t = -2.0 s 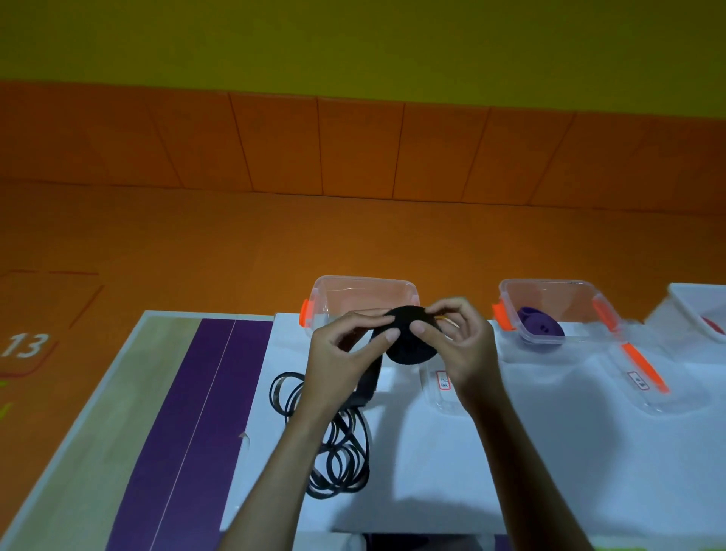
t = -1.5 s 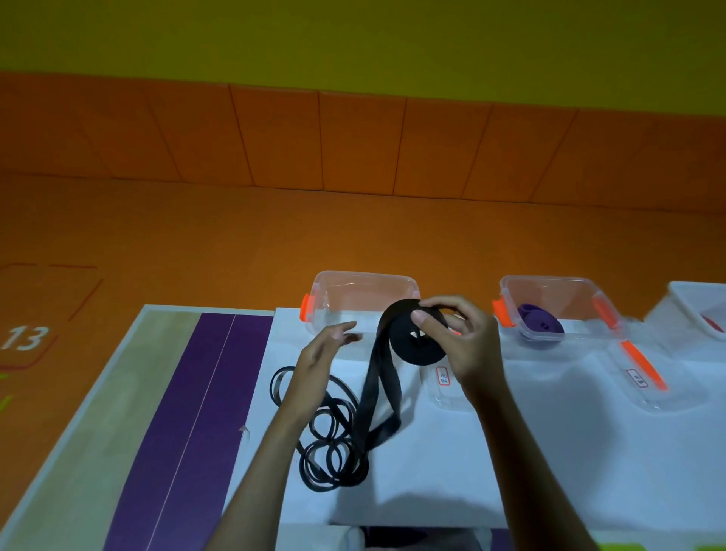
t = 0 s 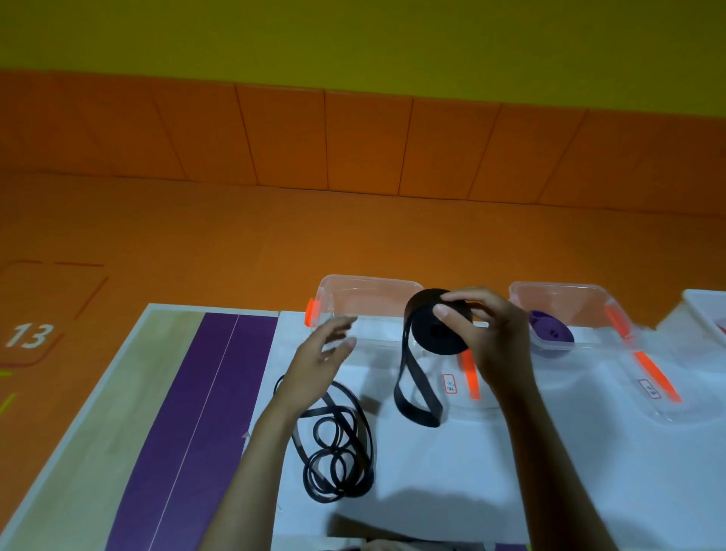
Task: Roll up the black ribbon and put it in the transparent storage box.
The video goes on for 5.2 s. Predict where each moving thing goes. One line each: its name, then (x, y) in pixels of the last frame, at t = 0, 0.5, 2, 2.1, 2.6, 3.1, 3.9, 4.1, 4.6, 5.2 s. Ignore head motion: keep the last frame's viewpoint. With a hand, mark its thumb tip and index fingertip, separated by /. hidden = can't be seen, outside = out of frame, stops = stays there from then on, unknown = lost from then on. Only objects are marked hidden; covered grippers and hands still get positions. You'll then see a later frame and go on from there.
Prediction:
black ribbon: (440, 323) (425, 325) (395, 342) (403, 341) (418, 337) (453, 345) (506, 433) (508, 452) (506, 482) (427, 379)
left hand: (354, 338)/(357, 316) (401, 333)/(391, 320) (383, 338)/(379, 319) (388, 339)/(382, 322) (396, 333)/(396, 314) (439, 339)/(427, 321) (476, 411)/(468, 398) (480, 435)/(474, 412) (479, 450)/(468, 433) (395, 381)/(386, 372)
right hand: (435, 311)/(444, 299) (427, 310)/(435, 299) (410, 338)/(424, 335) (413, 332)/(429, 325) (432, 321)/(435, 308) (458, 335)/(474, 324) (503, 396)/(512, 390) (508, 423)/(508, 408) (504, 444)/(520, 437) (441, 358)/(446, 351)

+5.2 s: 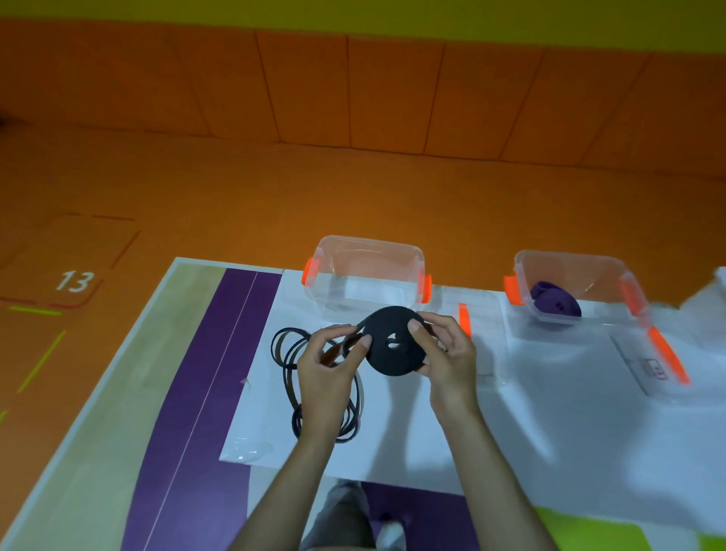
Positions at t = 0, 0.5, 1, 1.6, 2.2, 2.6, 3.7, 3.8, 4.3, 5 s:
black ribbon: (394, 341) (372, 272) (370, 284) (370, 292) (364, 286) stops
black ribbon: (293, 375) (293, 375) (293, 375) (293, 375) (293, 375) (306, 368) (304, 404) (303, 406) (339, 470) (382, 403)
left hand: (364, 341)/(356, 331) (356, 256)/(346, 252) (361, 268)/(355, 269) (358, 274)/(350, 277) (312, 291)/(319, 287) (291, 377)/(288, 371) (280, 382)/(283, 373) (283, 375)/(283, 360) (341, 355)/(344, 324) (419, 342)/(406, 318)
right hand: (411, 322)/(417, 315) (386, 268)/(394, 275) (384, 281)/(387, 282) (379, 290)/(382, 294) (362, 323)/(356, 319) (362, 394)/(358, 394) (403, 368)/(407, 359) (403, 366)/(409, 355) (428, 338)/(422, 332) (419, 327)/(414, 308)

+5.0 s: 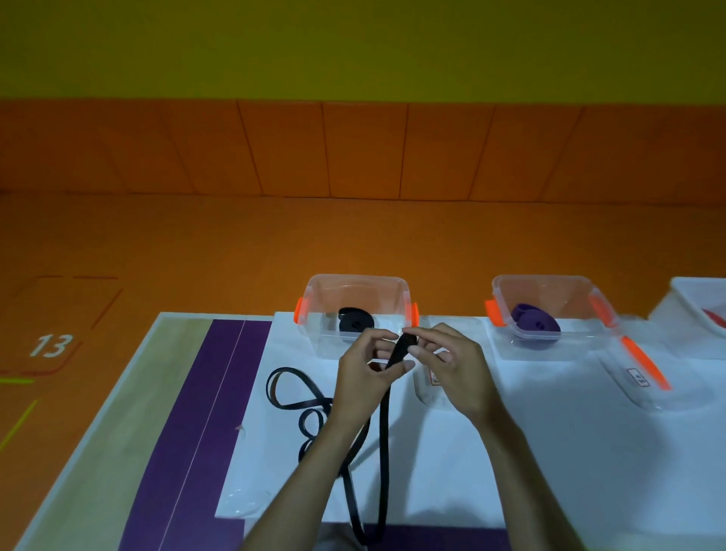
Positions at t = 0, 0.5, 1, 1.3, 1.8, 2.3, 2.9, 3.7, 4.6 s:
black ribbon: (386, 392) (390, 370) (386, 339) (398, 333) (406, 345) (410, 352) (417, 341) (413, 327) (400, 320)
left hand: (413, 361)/(398, 340) (403, 336)/(400, 332) (398, 315)/(392, 312) (402, 326)/(397, 314) (410, 349)/(404, 321) (411, 356)/(410, 343) (424, 350)/(417, 330) (418, 332)/(411, 312) (399, 304)/(392, 290)
right hand: (411, 347)/(405, 328) (410, 321)/(414, 320) (399, 322)/(410, 323) (404, 319)/(409, 316) (416, 340)/(423, 341) (424, 361)/(435, 358) (435, 347)/(444, 348) (428, 320)/(433, 319) (407, 306)/(418, 307)

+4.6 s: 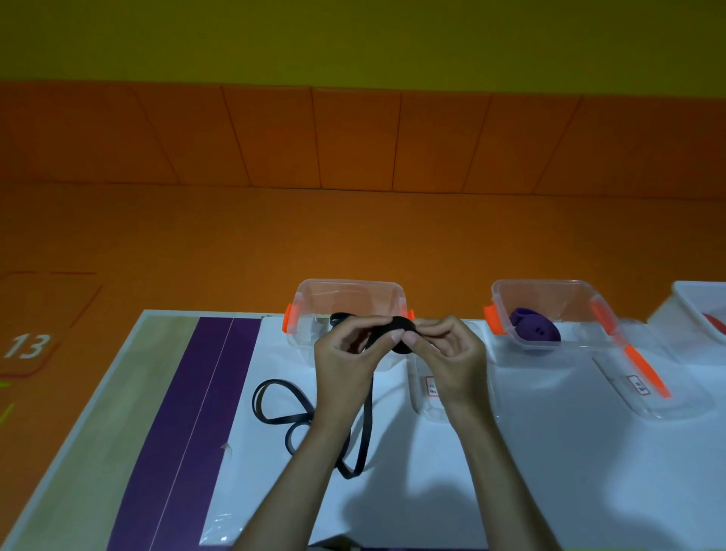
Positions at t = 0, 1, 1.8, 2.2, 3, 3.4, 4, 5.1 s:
black ribbon: (396, 333) (401, 361) (409, 369) (406, 374) (412, 372) (409, 364) (392, 343) (384, 330)
left hand: (398, 330)/(390, 315) (391, 360)/(386, 345) (395, 369)/(391, 349) (392, 377)/(391, 355) (395, 377)/(395, 350) (390, 364)/(389, 347) (381, 343)/(377, 323) (373, 328)/(367, 312)
right hand: (407, 332)/(420, 333) (411, 361)/(421, 355) (417, 362)/(432, 363) (414, 369)/(429, 366) (415, 370)/(431, 354) (420, 361)/(443, 371) (395, 339)/(410, 318) (395, 316)/(404, 316)

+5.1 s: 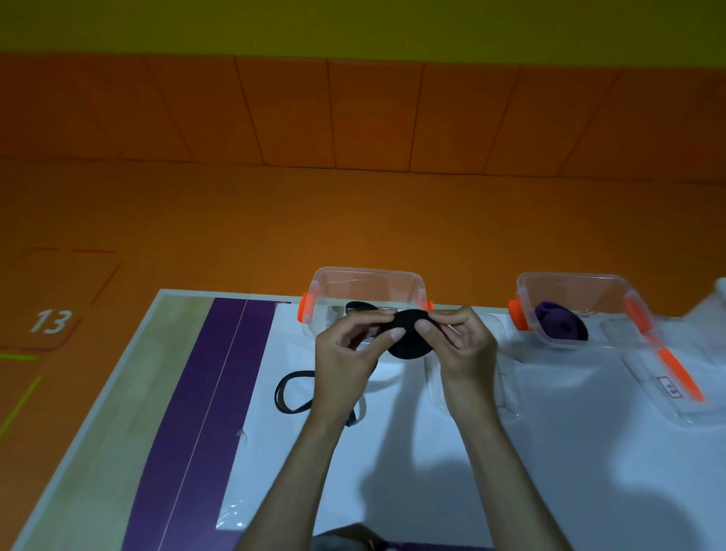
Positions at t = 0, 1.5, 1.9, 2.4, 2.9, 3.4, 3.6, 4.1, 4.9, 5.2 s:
black ribbon: (410, 333) (424, 402) (416, 421) (434, 445) (451, 426) (445, 401) (452, 383) (457, 352) (435, 380) (431, 405)
left hand: (397, 330)/(391, 312) (400, 398)/(394, 371) (386, 413)/(376, 386) (409, 436)/(397, 407) (421, 424)/(416, 391) (429, 384)/(422, 364) (427, 375)/(420, 345) (433, 347)/(427, 321) (418, 368)/(405, 347) (407, 390)/(396, 361)
right hand: (422, 318)/(431, 318) (440, 383)/(462, 366) (440, 403)/(459, 381) (448, 421)/(465, 414) (464, 417)/(496, 413) (455, 387)/(482, 380) (467, 365)/(482, 346) (462, 331)/(486, 325) (449, 351)/(466, 333) (446, 383)/(469, 387)

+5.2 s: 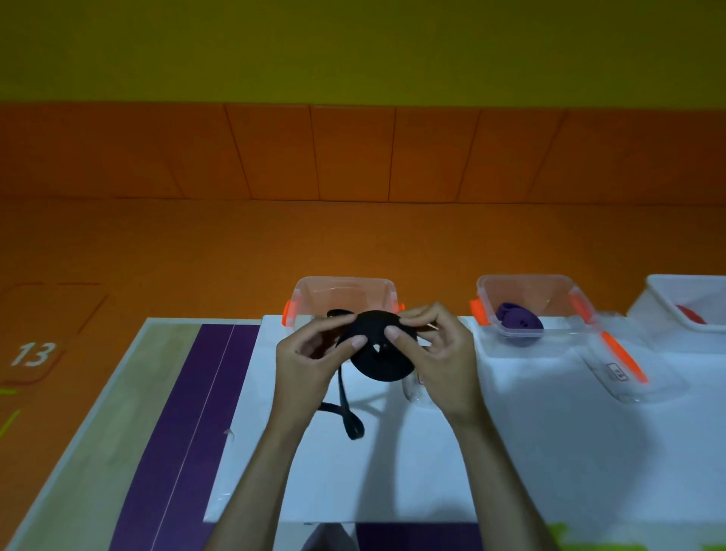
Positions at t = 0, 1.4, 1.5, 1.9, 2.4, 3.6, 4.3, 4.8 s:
black ribbon: (381, 347) (399, 354) (406, 352) (397, 347) (392, 368) (395, 398) (389, 398) (371, 385)
left hand: (364, 339)/(355, 316) (389, 335)/(387, 319) (394, 334)/(395, 316) (383, 331)/(381, 314) (337, 347)/(343, 355) (271, 384)/(270, 385) (346, 390)/(333, 330) (357, 373)/(348, 343)
right hand: (391, 327)/(407, 328) (392, 330)/(414, 330) (394, 324)/(412, 319) (396, 321)/(403, 317) (388, 335)/(387, 326) (394, 369)/(394, 358) (390, 364)/(386, 356) (387, 362)/(385, 341)

